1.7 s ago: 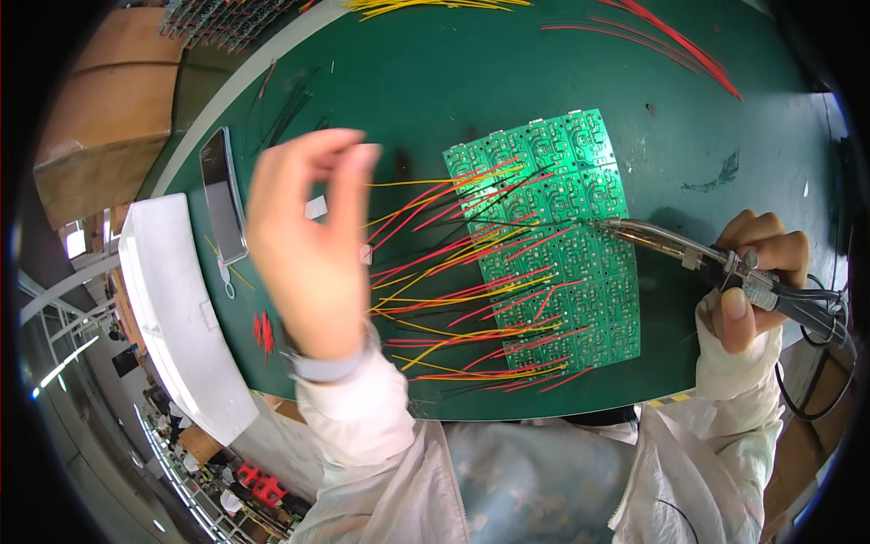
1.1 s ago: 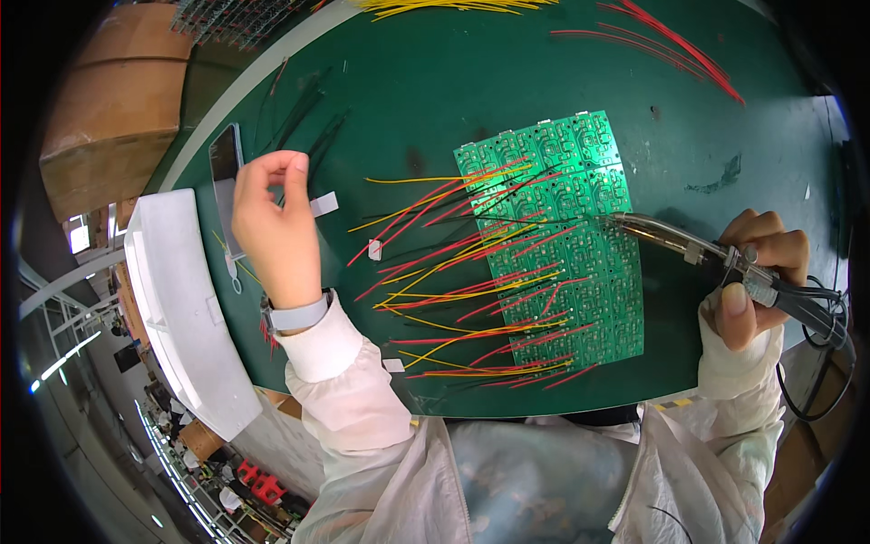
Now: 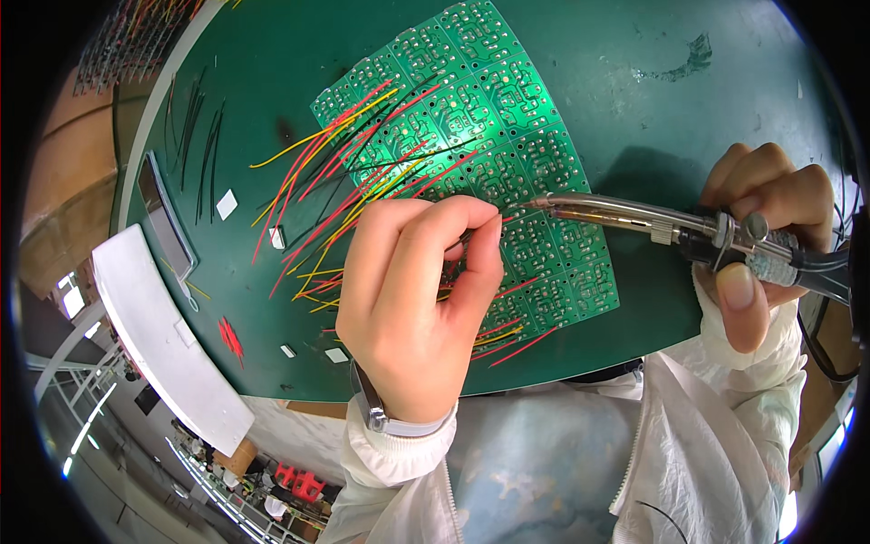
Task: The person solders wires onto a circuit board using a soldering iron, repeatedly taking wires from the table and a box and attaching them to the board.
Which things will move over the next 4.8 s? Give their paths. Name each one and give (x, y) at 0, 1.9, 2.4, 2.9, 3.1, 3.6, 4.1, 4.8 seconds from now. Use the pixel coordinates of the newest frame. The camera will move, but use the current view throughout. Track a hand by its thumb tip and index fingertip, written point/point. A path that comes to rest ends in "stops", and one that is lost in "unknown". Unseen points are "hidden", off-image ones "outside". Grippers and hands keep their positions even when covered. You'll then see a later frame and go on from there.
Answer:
soldering iron: (710, 239) (699, 254) (701, 257) (701, 257) (708, 264) (693, 248) (740, 229) (716, 195)
black wire: (462, 245) hidden (457, 239) (463, 240) (466, 240) hidden hidden (405, 188)
right hand: (710, 309)/(749, 214) (675, 310)/(732, 237) (678, 316)/(734, 239) (682, 318)/(736, 241) (682, 323)/(741, 246) (683, 317)/(740, 233) (717, 298)/(771, 226) (678, 207)/(753, 208)

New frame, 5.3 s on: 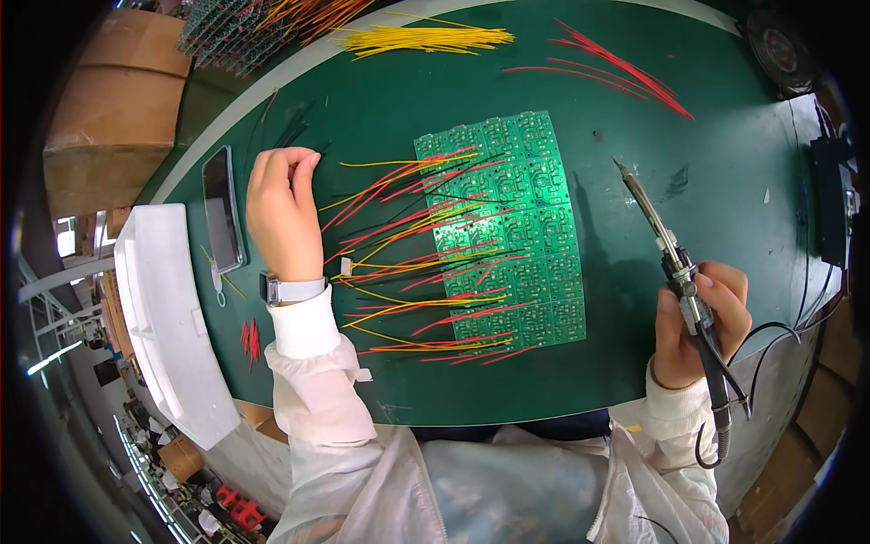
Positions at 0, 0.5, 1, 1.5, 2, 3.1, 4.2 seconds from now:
soldering iron: (680, 275) (690, 293) (673, 325) (659, 346) (648, 342) (653, 365) (653, 357)
black wire: (302, 158) (291, 179) (464, 306) (468, 306) (469, 301) hidden hidden
left hand: (308, 155)/(305, 156) (281, 164)/(281, 159) (496, 310)/(505, 295) (500, 305)/(512, 294) (501, 304)/(511, 295) (502, 304)/(516, 295) (500, 309)/(519, 297)
right hand: (657, 289)/(699, 282) (663, 313)/(715, 294) (653, 354)/(703, 319) (650, 373)/(691, 334) (637, 369)/(679, 329) (620, 378)/(661, 351) (635, 390)/(679, 351)

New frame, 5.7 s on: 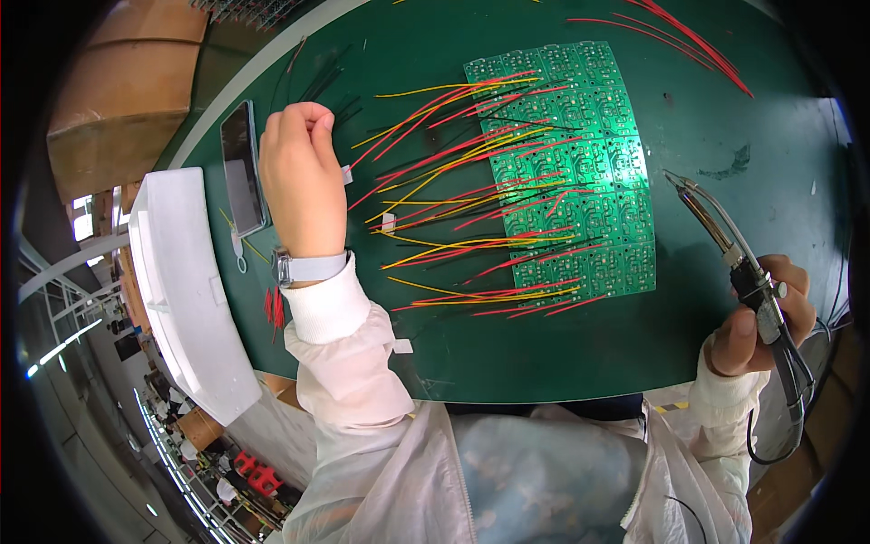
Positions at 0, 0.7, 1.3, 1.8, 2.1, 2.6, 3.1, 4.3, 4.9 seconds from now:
soldering iron: (750, 282) (721, 335) (711, 340) (707, 336) (709, 338) (705, 337) (696, 360) (720, 350) (738, 305)
black wire: (318, 125) (558, 315) (564, 307) (567, 301) (565, 301) (565, 301) (567, 302) hidden hidden
left hand: (324, 116)/(319, 117) (556, 297)/(572, 288) (557, 289)/(569, 284) (560, 288)/(571, 279) (558, 289)/(569, 281) (558, 291)/(571, 280) (558, 292)/(572, 283) (562, 292)/(575, 283) (538, 291)/(570, 234)
right hand: (732, 315)/(775, 286) (714, 368)/(756, 327) (703, 377)/(742, 337) (696, 376)/(737, 332) (697, 377)/(739, 332) (694, 377)/(735, 333) (662, 421)/(720, 359) (700, 400)/(746, 349) (726, 333)/(761, 305)

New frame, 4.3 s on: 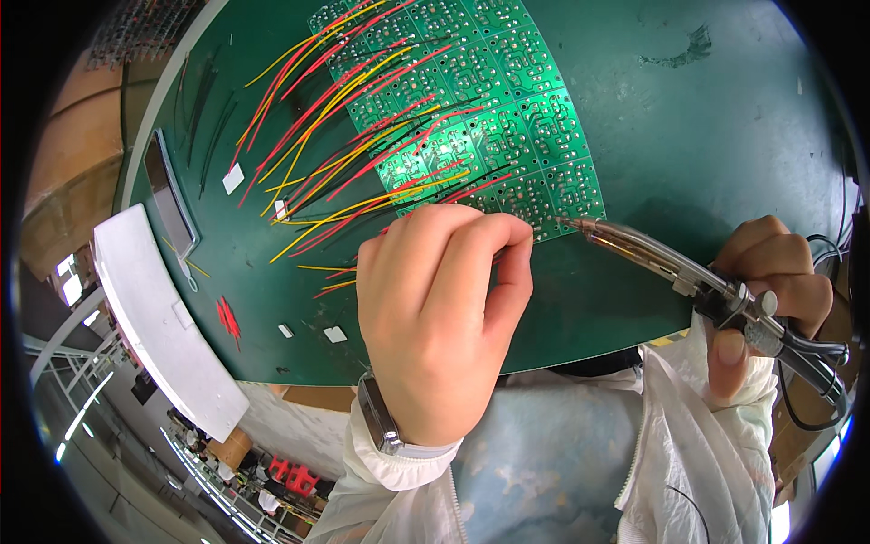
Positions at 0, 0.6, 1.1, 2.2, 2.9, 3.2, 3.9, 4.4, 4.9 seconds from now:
soldering iron: (719, 301) (737, 236) outside (662, 3) (662, 8) (671, 21) (653, 39) (645, 31) (641, 28)
yellow wire: hidden hidden hidden outside (306, 46) (389, 54) (405, 36) (409, 31) (409, 29)
left hand: (495, 245)/(503, 232) (468, 248)/(469, 171) (355, 97)/(356, 20) outside (340, 26)/(329, 27) (410, 44)/(404, 30) (412, 38)/(410, 26) (412, 35)/(405, 23) (410, 36)/(403, 21)
right hand: (696, 373)/(755, 297) (724, 276)/(769, 234) (687, 1)/outside (665, 37)/(703, 7) (668, 41)/(712, 12) (670, 52)/(718, 20) (644, 75)/(703, 31) (636, 55)/(697, 24) (632, 49)/(688, 22)

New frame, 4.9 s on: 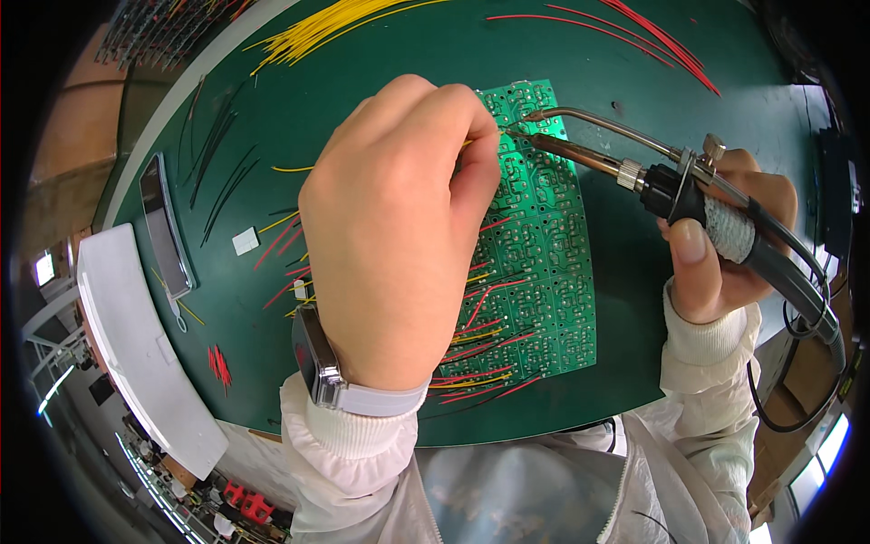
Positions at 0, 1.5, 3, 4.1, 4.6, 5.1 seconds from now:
soldering iron: (672, 193) (680, 218) (667, 222) (685, 261) stops
yellow wire: (465, 144) (395, 181) stops
yellow wire: hidden hidden outside (476, 218) stops
left hand: (458, 143)/(459, 131) (449, 114)/(446, 80) (419, 16)/outside (477, 208)/(481, 197) stops
right hand: (662, 228)/(709, 179) (667, 248)/(720, 200) (658, 257)/(714, 213) (678, 300)/(727, 242) (668, 306)/(726, 256) (665, 311)/(723, 259)

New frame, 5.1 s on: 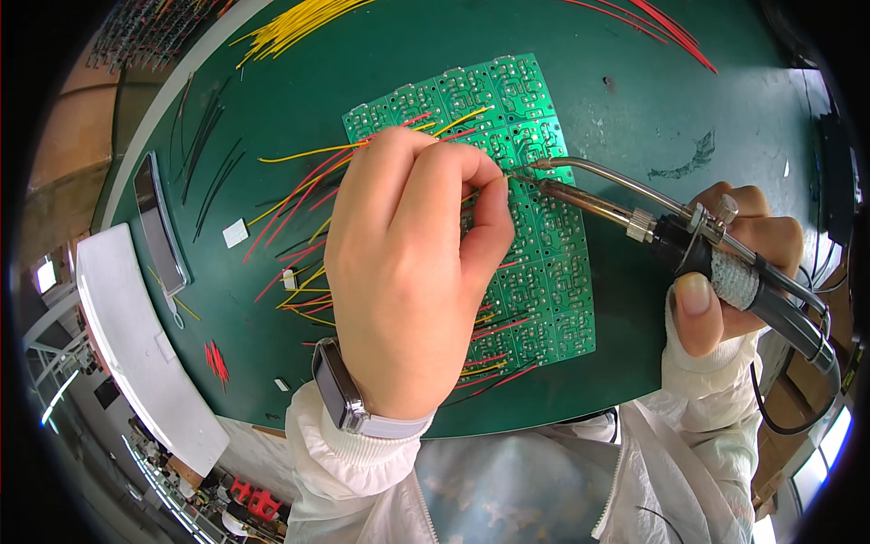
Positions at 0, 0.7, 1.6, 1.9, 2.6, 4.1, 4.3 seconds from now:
soldering iron: (681, 245) (682, 246) (678, 265) (679, 265) (684, 292) (680, 304) (679, 311)
yellow wire: (468, 197) hidden (419, 211) stops
yellow wire: hidden hidden hidden outside (458, 270) (513, 242) (513, 243)
right hand: (666, 293)/(726, 237) (667, 295)/(734, 256) (658, 314)/(723, 259) (661, 314)/(726, 261) (672, 337)/(729, 285) (666, 344)/(724, 299) (661, 352)/(725, 308)

